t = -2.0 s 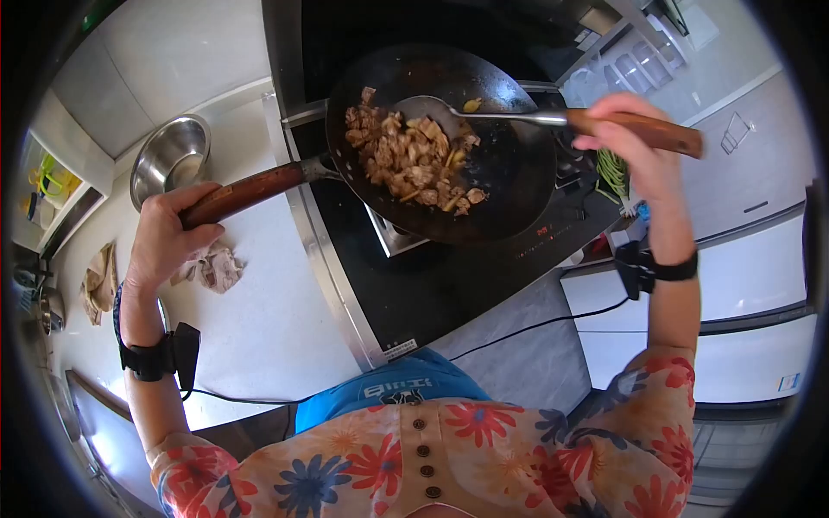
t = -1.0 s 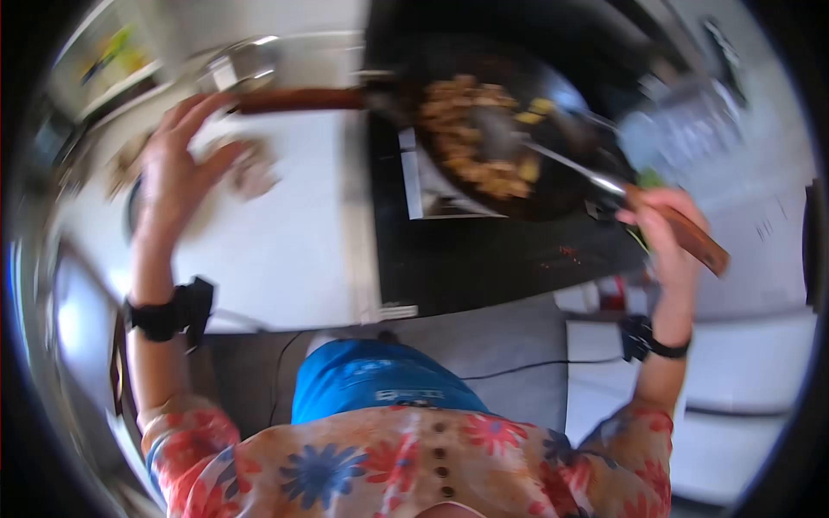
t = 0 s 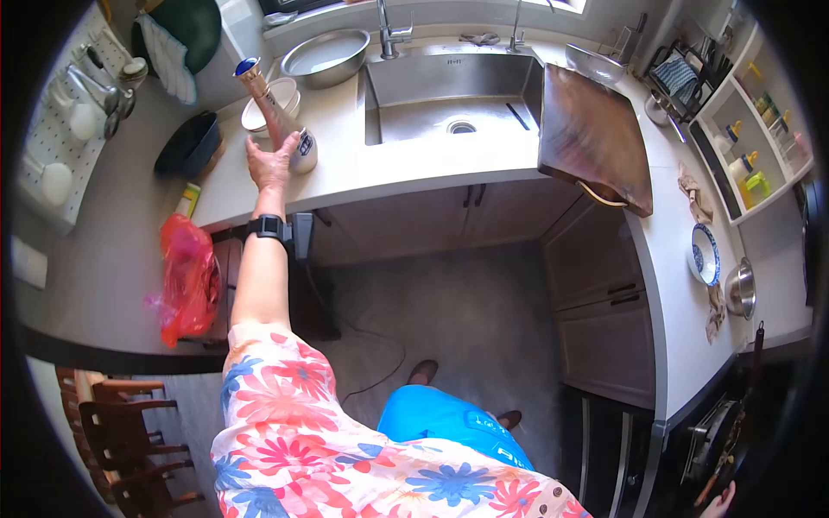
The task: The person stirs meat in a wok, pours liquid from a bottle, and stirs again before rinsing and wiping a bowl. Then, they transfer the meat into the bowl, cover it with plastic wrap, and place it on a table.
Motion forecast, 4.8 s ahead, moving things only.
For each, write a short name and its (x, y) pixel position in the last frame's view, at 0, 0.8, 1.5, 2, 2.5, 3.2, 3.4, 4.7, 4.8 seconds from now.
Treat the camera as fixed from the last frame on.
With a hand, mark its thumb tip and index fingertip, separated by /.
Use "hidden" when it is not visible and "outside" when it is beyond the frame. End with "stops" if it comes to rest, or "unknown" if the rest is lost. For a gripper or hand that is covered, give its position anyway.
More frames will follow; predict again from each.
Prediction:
tall liquor bottle with gold neck: (285, 129) (620, 295) hidden hidden hidden (769, 420) hidden hidden hidden
blue and gold bottle cap: (247, 70) (681, 286) hidden hidden hidden hidden hidden hidden hidden
left hand: (298, 136)/(247, 139) (547, 278)/(544, 263) (650, 474)/(655, 463) (691, 462)/(694, 455) (740, 410)/(744, 401) (762, 397)/(766, 388) (765, 398)/(769, 389) (753, 440)/(759, 430) (755, 443)/(761, 432)

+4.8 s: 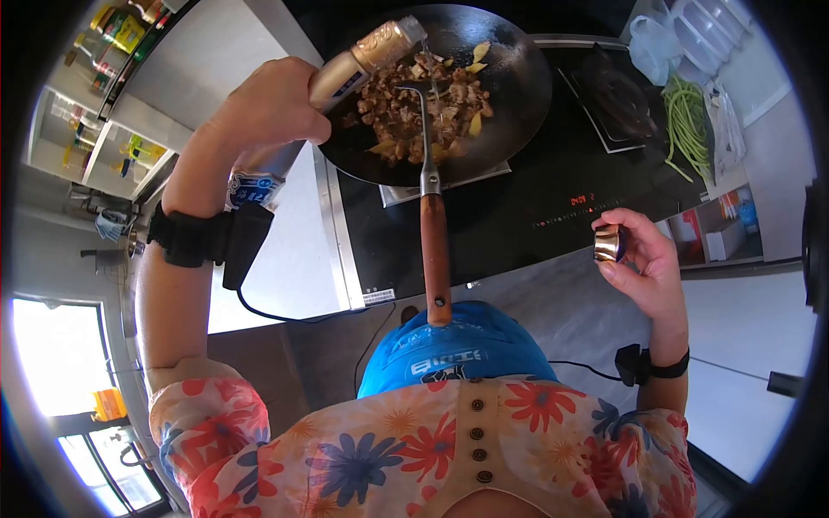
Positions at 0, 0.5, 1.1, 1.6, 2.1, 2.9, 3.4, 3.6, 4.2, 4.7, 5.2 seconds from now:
metal spatula with wooden handle: (430, 181) (430, 181) (430, 181) (430, 181) hidden hidden hidden hidden hidden (426, 175) (577, 25)
tall liquor bottle with gold neck: (324, 93) (280, 165) (259, 164) (233, 331) (219, 461) (221, 489) outside outside outside hidden hidden
blue and gold bottle cap: (609, 243) (610, 241) (590, 226) (283, 396) (180, 475) (195, 470) outside outside hidden hidden hidden
left hand: (314, 132)/(310, 100) (271, 199)/(279, 151) (274, 181)/(264, 164) (253, 348)/(251, 337) (227, 470)/(225, 464) (228, 494)/(223, 488) (219, 516)/(216, 514) outside outside (223, 451)/(218, 453) (200, 263)/(190, 247)
right hand: (603, 268)/(609, 217) (606, 266)/(608, 217) (586, 255)/(586, 197) (302, 421)/(255, 352) (191, 481)/(173, 472) (189, 502)/(179, 497) (189, 511)/(184, 504) (198, 491)/(192, 485) (166, 432)/(161, 417) (428, 293)/(380, 248) outside

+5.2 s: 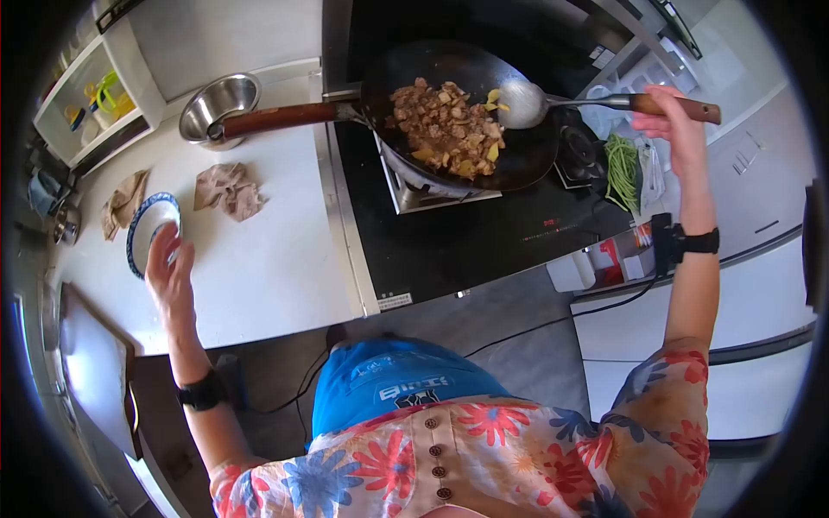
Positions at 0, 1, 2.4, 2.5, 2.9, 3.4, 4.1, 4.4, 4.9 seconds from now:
metal spatula with wooden handle: (609, 102) (497, 75) (546, 93) (538, 84) (533, 62) (492, 64) (587, 74) (558, 73) (548, 58)
left hand: (184, 247)/(170, 224) (235, 115)/(237, 115) (237, 122)/(238, 120) stops
right hand: (657, 93)/(645, 91) (553, 113)/(541, 95) (589, 81)/(581, 89) (584, 74)/(575, 81) (571, 49)/(566, 54) (536, 93)/(528, 81) (631, 68)/(625, 67) (603, 76)/(596, 74) (614, 99)/(601, 82)

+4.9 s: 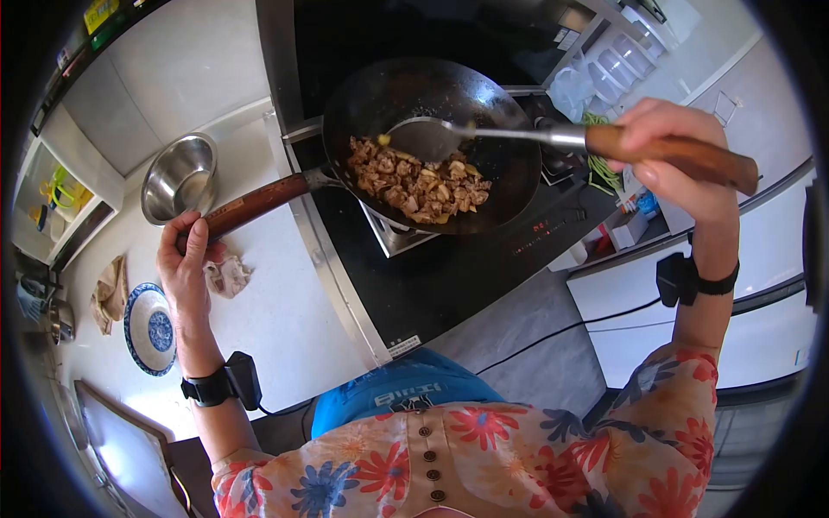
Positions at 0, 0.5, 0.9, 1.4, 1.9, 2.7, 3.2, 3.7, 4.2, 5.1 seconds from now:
metal spatula with wooden handle: (560, 136) (589, 118) (554, 91) (532, 141) (561, 136) (547, 96) (549, 116) (598, 115) (561, 88) (547, 111)
right hand: (628, 169)/(615, 149) (627, 79)/(618, 85) (595, 85)/(585, 80) (602, 141)/(588, 131) (608, 81)/(603, 98) (593, 87)/(583, 84) (609, 121)/(598, 109) (638, 71)/(631, 81) (603, 76)/(595, 74) (642, 85)/(615, 71)

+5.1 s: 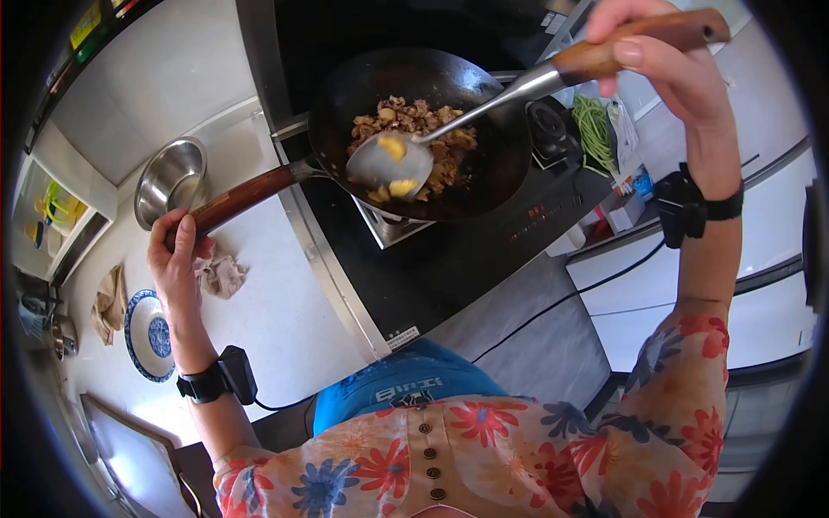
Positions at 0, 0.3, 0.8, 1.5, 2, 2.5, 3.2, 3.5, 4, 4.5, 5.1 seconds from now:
metal spatula with wooden handle: (528, 85) (494, 70) (520, 96) (519, 92) (492, 65) (510, 67) (471, 64) (513, 106) (526, 108) (501, 96) (519, 168)
left hand: (186, 219)/(188, 212) (185, 220)/(187, 215) (185, 220)/(188, 214) (182, 210)/(185, 206) (178, 197)/(181, 191) (179, 198)/(182, 192) (180, 200)/(182, 195) (180, 200)/(183, 195) (179, 201)/(182, 194) (181, 201)/(182, 196) (171, 206)/(175, 193)
right hand: (626, 52)/(597, 41) (556, 36)/(545, 33) (580, 62)/(569, 72) (586, 69)/(572, 66) (543, 81)/(537, 68) (595, 79)/(577, 58) (528, 26)/(514, 24) (584, 77)/(567, 67) (580, 76)/(573, 87) (561, 86)/(553, 84) (585, 168)/(574, 168)

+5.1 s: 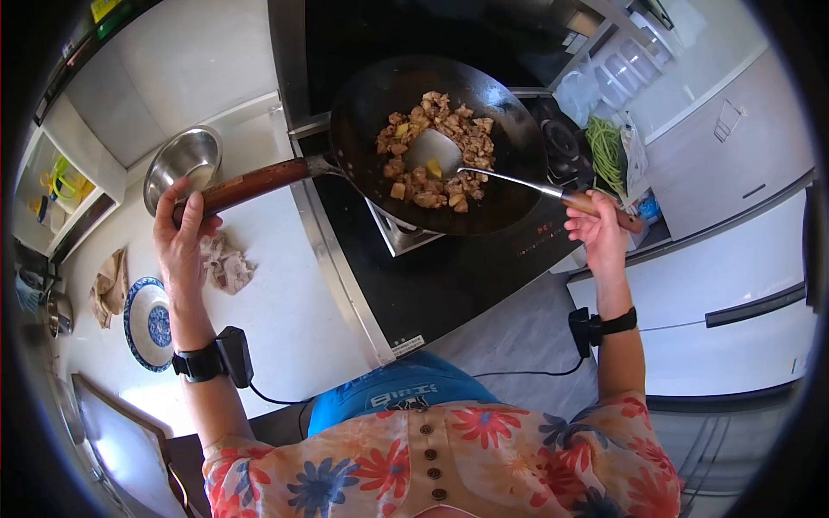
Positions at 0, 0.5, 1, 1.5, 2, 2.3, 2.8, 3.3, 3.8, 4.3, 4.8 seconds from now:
metal spatula with wooden handle: (538, 188) (518, 189) (511, 191) (533, 187) (505, 208) (462, 251) (443, 268) hidden hidden hidden hidden
stainless steel bowl: (183, 168) (183, 168) (182, 175) (149, 305) (232, 358) (238, 357) (225, 409) outside hidden hidden hidden
left hand: (187, 197)/(191, 184) (169, 212)/(186, 219) (181, 224)/(185, 219) (176, 365)/(176, 357) (249, 422)/(245, 408) (249, 422)/(247, 407) (242, 464)/(237, 449) outside unknown
right hand: (601, 193)/(590, 192) (598, 203)/(587, 200) (595, 206)/(583, 201) (608, 208)/(601, 193) (571, 239)/(573, 216) (498, 288)/(494, 275) (508, 277)/(479, 258) (201, 502)/(187, 502) unknown

